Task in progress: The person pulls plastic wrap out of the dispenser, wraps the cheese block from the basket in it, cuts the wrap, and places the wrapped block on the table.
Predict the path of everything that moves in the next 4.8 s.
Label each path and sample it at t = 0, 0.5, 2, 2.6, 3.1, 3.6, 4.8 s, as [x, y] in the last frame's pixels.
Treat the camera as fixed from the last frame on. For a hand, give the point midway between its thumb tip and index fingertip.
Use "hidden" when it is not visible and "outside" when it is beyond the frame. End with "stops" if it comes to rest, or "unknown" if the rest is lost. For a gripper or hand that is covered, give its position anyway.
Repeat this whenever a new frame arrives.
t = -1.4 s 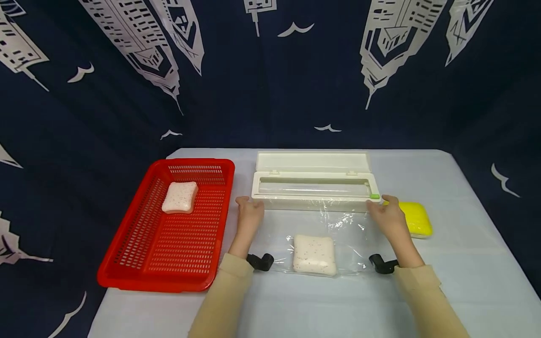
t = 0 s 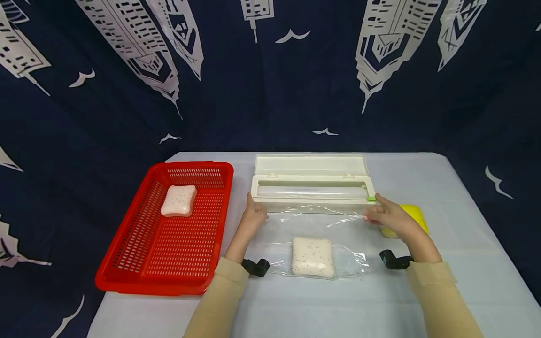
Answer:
white speckled toast-shaped cheese block: [313, 257] [313, 257] [313, 257] [312, 256] [313, 267] [312, 277] [313, 241]
sheet of clear plastic wrap: [315, 238] [315, 240] [310, 243] [311, 242] [313, 248] [313, 253] [313, 233]
left hand: [260, 201] [261, 202] [294, 278] [301, 282] [300, 291] [298, 300] [296, 242]
right hand: [376, 202] [377, 206] [344, 282] [336, 279] [337, 289] [338, 298] [338, 245]

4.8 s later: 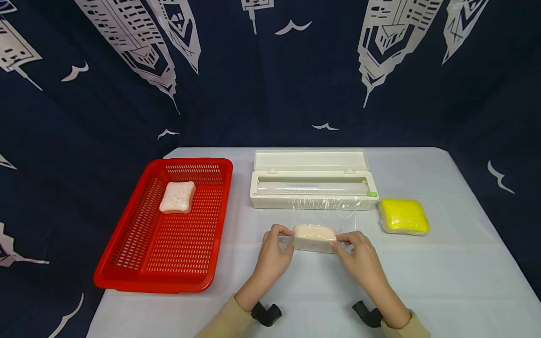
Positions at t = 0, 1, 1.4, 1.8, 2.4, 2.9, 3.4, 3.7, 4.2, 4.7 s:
white speckled toast-shaped cheese block: [314, 238] [312, 226] stops
small green slide cutter: [372, 194] [372, 194] [372, 194] [372, 194] [372, 194] [372, 194] [374, 195] [374, 196] [370, 195] [348, 195]
left hand: [297, 240] [296, 217] [294, 216] [279, 209] [332, 194] [368, 194] [376, 195] [378, 196] [370, 196] [351, 196]
right hand: [340, 242] [340, 219] [341, 216] [367, 204] [369, 193] [366, 194] [370, 194] [369, 195] [368, 196] [365, 196]

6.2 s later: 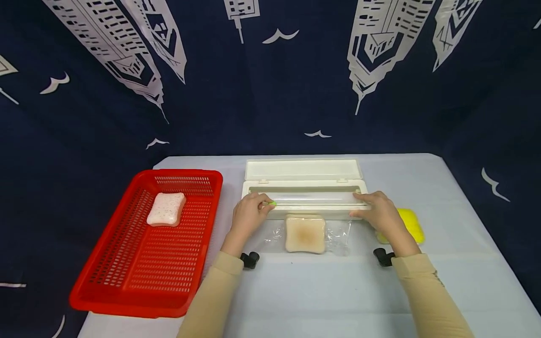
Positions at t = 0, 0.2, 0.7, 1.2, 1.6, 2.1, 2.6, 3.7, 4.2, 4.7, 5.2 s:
sheet of clear plastic wrap: [305, 233] [305, 233] [305, 233] [305, 233] [305, 233] [305, 236] [306, 238] [305, 240] [305, 239] [304, 246] [305, 249]
small green slide cutter: [272, 204] [272, 204] [272, 204] [252, 204] [247, 204] stops
left hand: [282, 205] [279, 205] [277, 206] [257, 205] [250, 204] [267, 214] [276, 221] [281, 225] [291, 232] [295, 238] [293, 240]
right hand: [358, 203] [359, 204] [359, 204] [359, 204] [359, 203] [360, 211] [361, 216] [343, 238] [334, 236] stops

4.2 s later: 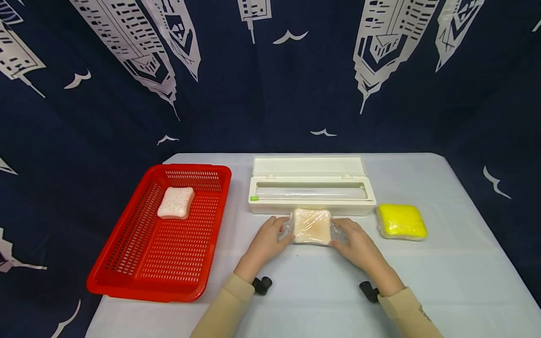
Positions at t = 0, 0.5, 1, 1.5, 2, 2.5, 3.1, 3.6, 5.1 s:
white speckled toast-shaped cheese block: [312, 226] [312, 232] [312, 233] [313, 252] [311, 257] [312, 257] [311, 256] [309, 256] [306, 258]
sheet of clear plastic wrap: [312, 227] [312, 232] [312, 233] [313, 252] [311, 258] stops
left hand: [297, 227] [300, 232] [299, 234] [297, 246] [283, 245] [280, 258] [284, 250] [296, 251] [315, 267]
right hand: [338, 231] [337, 232] [339, 234] [338, 250] [345, 256] [347, 265] [346, 254] [335, 256] [333, 257]

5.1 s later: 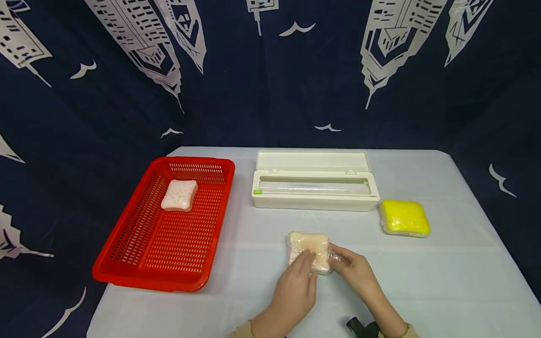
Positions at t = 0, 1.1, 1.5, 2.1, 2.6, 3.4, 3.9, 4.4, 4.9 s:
white speckled toast-shaped cheese block: [309, 253] [309, 250] [310, 253] [310, 252] [310, 252] [310, 252] [312, 252] [313, 250] [312, 240]
sheet of clear plastic wrap: [311, 253] [309, 250] [310, 253] [310, 252] [310, 252] [310, 252] [312, 252] [313, 250] [312, 240]
left hand: [318, 262] [300, 245] [301, 243] [300, 243] [301, 242] [309, 243] [299, 233] [298, 228] [302, 243]
right hand: [336, 253] [335, 255] [321, 269] [327, 258] [322, 256] [323, 242] [328, 233] [337, 231] [338, 241]

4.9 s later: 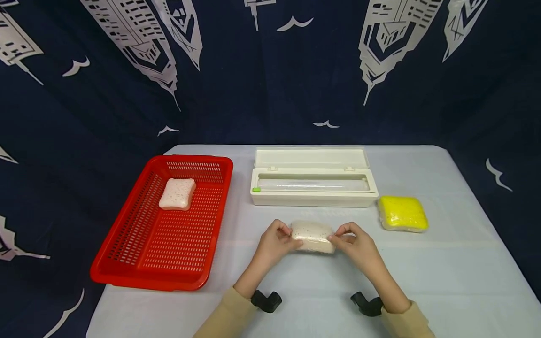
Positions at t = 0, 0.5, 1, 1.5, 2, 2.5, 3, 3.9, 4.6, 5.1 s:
white speckled toast-shaped cheese block: [312, 238] [312, 250] [313, 249] [311, 241] [313, 247] [312, 248] [316, 248] [410, 249] stops
sheet of clear plastic wrap: [312, 238] [312, 250] [313, 249] [311, 241] [313, 247] [312, 248] [316, 248] [410, 249] stops
left hand: [302, 240] [303, 254] [306, 254] [306, 244] [303, 240] [284, 233] [281, 234] [282, 237] [276, 221] [271, 190]
right hand: [338, 237] [336, 251] [332, 252] [329, 244] [330, 246] [329, 249] [334, 247] [429, 247] [422, 236] [377, 192]

